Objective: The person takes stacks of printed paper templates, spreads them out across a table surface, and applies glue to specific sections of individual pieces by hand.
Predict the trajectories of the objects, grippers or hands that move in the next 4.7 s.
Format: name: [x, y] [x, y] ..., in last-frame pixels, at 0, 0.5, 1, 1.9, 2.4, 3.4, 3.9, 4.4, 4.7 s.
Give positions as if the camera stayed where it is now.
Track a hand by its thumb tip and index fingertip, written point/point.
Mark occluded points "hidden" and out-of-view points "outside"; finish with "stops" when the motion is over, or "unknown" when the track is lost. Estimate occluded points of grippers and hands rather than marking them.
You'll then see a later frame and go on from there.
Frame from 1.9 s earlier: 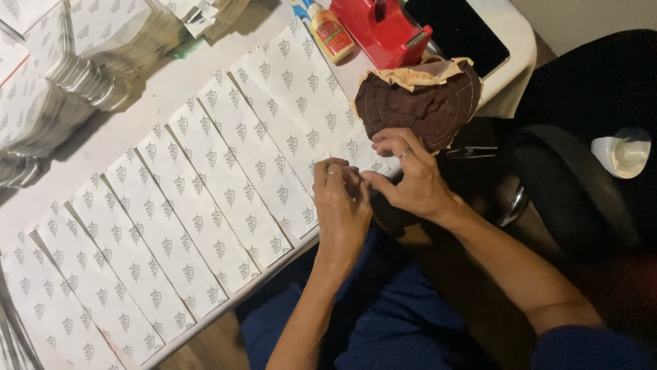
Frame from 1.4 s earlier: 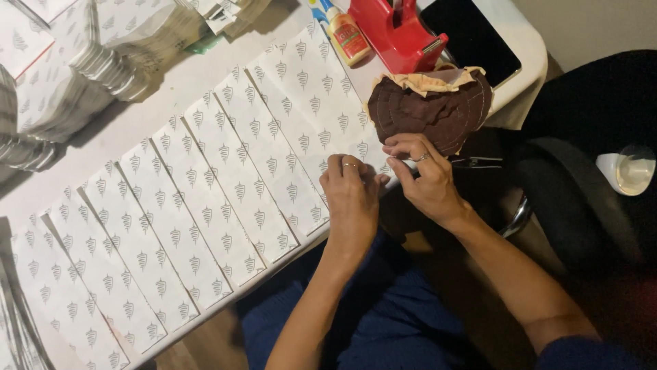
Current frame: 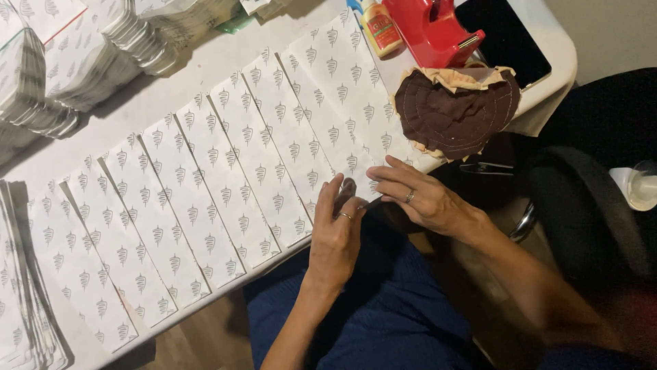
left hand: [363, 203]/[360, 200] [359, 201]/[358, 203] [359, 198]/[349, 198] [362, 214]/[360, 203] [326, 229]/[320, 220] [325, 219]/[318, 218] [333, 210]/[313, 209] [320, 223]/[316, 208] [316, 229]/[317, 212]
right hand: [378, 195]/[373, 187] [379, 189]/[377, 188] [364, 184]/[373, 173] [371, 178]/[369, 175] [341, 219]/[334, 211] [334, 206]/[342, 200] [333, 202]/[334, 197] [323, 212]/[331, 197] [336, 203]/[330, 199]

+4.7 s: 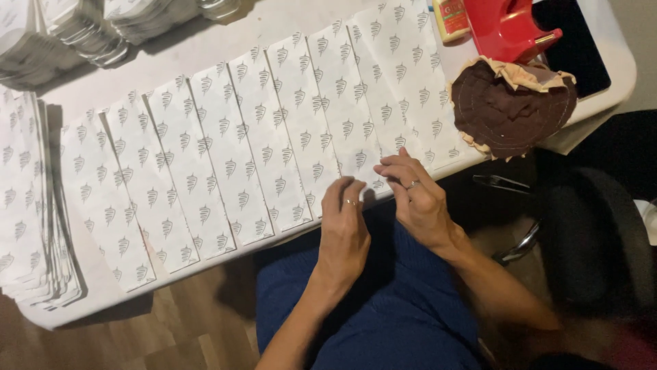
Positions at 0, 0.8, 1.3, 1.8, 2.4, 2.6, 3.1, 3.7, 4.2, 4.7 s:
left hand: [357, 201]/[364, 184] [319, 216]/[316, 210] [320, 215]/[317, 217] [317, 210]/[309, 208] [318, 208]/[310, 203] [314, 210]/[312, 199] [275, 242]/[264, 235] [277, 237]/[275, 234] [279, 226]/[273, 233] [266, 224]/[261, 221]
right hand: [384, 177]/[379, 172] [337, 210]/[331, 201] [337, 204]/[340, 204] [331, 200]/[339, 196] [337, 198]/[342, 199] [328, 203]/[337, 196] [300, 228]/[293, 216] [293, 229]/[293, 224] [290, 221]/[299, 219] [296, 215]/[292, 211]

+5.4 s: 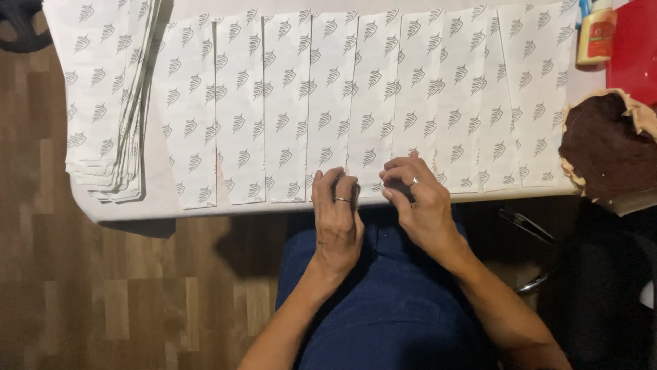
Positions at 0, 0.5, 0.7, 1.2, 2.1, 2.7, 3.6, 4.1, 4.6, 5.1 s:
brown cloth with tan trim: [613, 147] [613, 147] [613, 147] [613, 147] [613, 147] [613, 147] [613, 147] [572, 138] [574, 145] [588, 143]
left hand: [355, 188]/[355, 178] [355, 205]/[360, 190] [326, 222]/[330, 212] [312, 205]/[310, 193] [312, 193]/[302, 200] [327, 191]/[302, 181] [472, 178]/[464, 155] [592, 170]/[599, 142] [584, 156]/[571, 147] [578, 147]/[584, 140]
right hand: [381, 188]/[385, 181] [381, 190]/[378, 183] [349, 199]/[346, 189] [330, 204]/[331, 194] [331, 193]/[339, 197] [335, 190]/[335, 186] [568, 182]/[603, 160] [639, 181]/outside [613, 183]/[634, 163] [620, 180]/[634, 179]

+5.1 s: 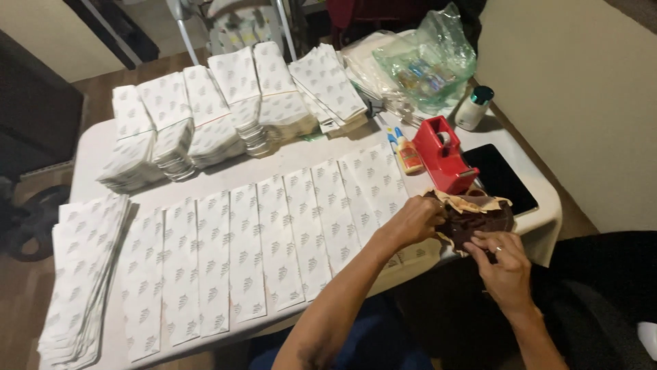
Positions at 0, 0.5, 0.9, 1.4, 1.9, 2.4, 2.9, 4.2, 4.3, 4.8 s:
brown cloth with tan trim: [471, 218] [470, 215] [466, 217] [465, 220] [468, 217] [464, 219] [397, 237] [302, 265] stops
left hand: [440, 227]/[441, 221] [449, 233]/[456, 209] [447, 228]/[447, 228] [455, 229]/[438, 225] [459, 228]/[445, 220] [436, 223]/[438, 223] [276, 323]/[259, 344] [192, 339]/[185, 329] [194, 342]/[190, 333] [195, 337]/[194, 334]
right hand: [468, 244]/[474, 241] [463, 241]/[465, 224] [460, 231]/[467, 231] [463, 234]/[474, 234] [472, 232]/[471, 226] [470, 236]/[479, 236] [399, 253]/[390, 241] [207, 335]/[199, 327] [208, 335]/[201, 327] [213, 330]/[217, 328]

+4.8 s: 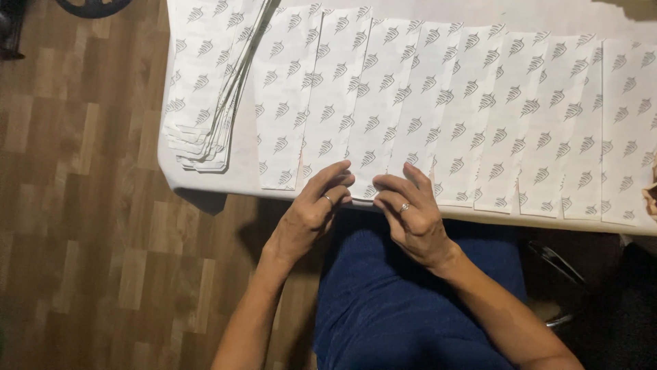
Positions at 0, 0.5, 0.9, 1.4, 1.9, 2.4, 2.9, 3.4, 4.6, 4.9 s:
left hand: [354, 198]/[349, 194] [358, 193]/[342, 189] [346, 187]/[342, 183] [356, 188]/[342, 178] [304, 192]/[299, 180] [305, 202]/[302, 197] [312, 187]/[303, 186] [306, 185]/[295, 176] [258, 196]/[257, 195] [264, 186]/[257, 191]
right hand: [373, 199]/[377, 198] [371, 195]/[380, 200] [364, 191]/[378, 190] [372, 195]/[377, 188] [320, 203]/[321, 187] [327, 201]/[328, 198] [329, 192]/[338, 196] [322, 191]/[334, 184] [282, 197]/[285, 193] [282, 188]/[291, 191]

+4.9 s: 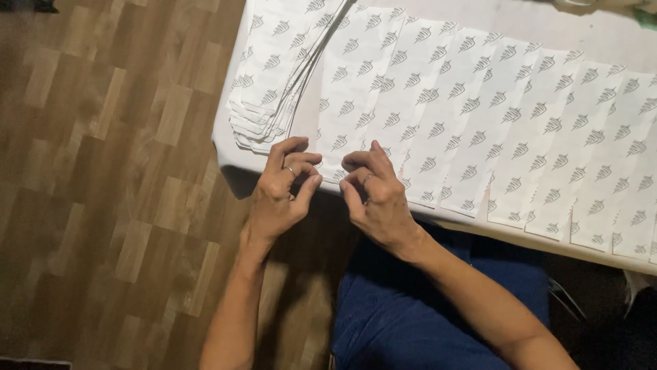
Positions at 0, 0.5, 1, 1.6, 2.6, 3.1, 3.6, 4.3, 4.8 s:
left hand: [322, 175]/[314, 178] [324, 169]/[308, 167] [317, 169]/[313, 168] [324, 164]/[315, 160] outside outside outside outside/[611, 162] [435, 79]/[384, 48]
right hand: [340, 180]/[346, 184] [341, 179]/[350, 180] [343, 182]/[353, 172] [341, 179]/[354, 168] outside outside outside outside outside

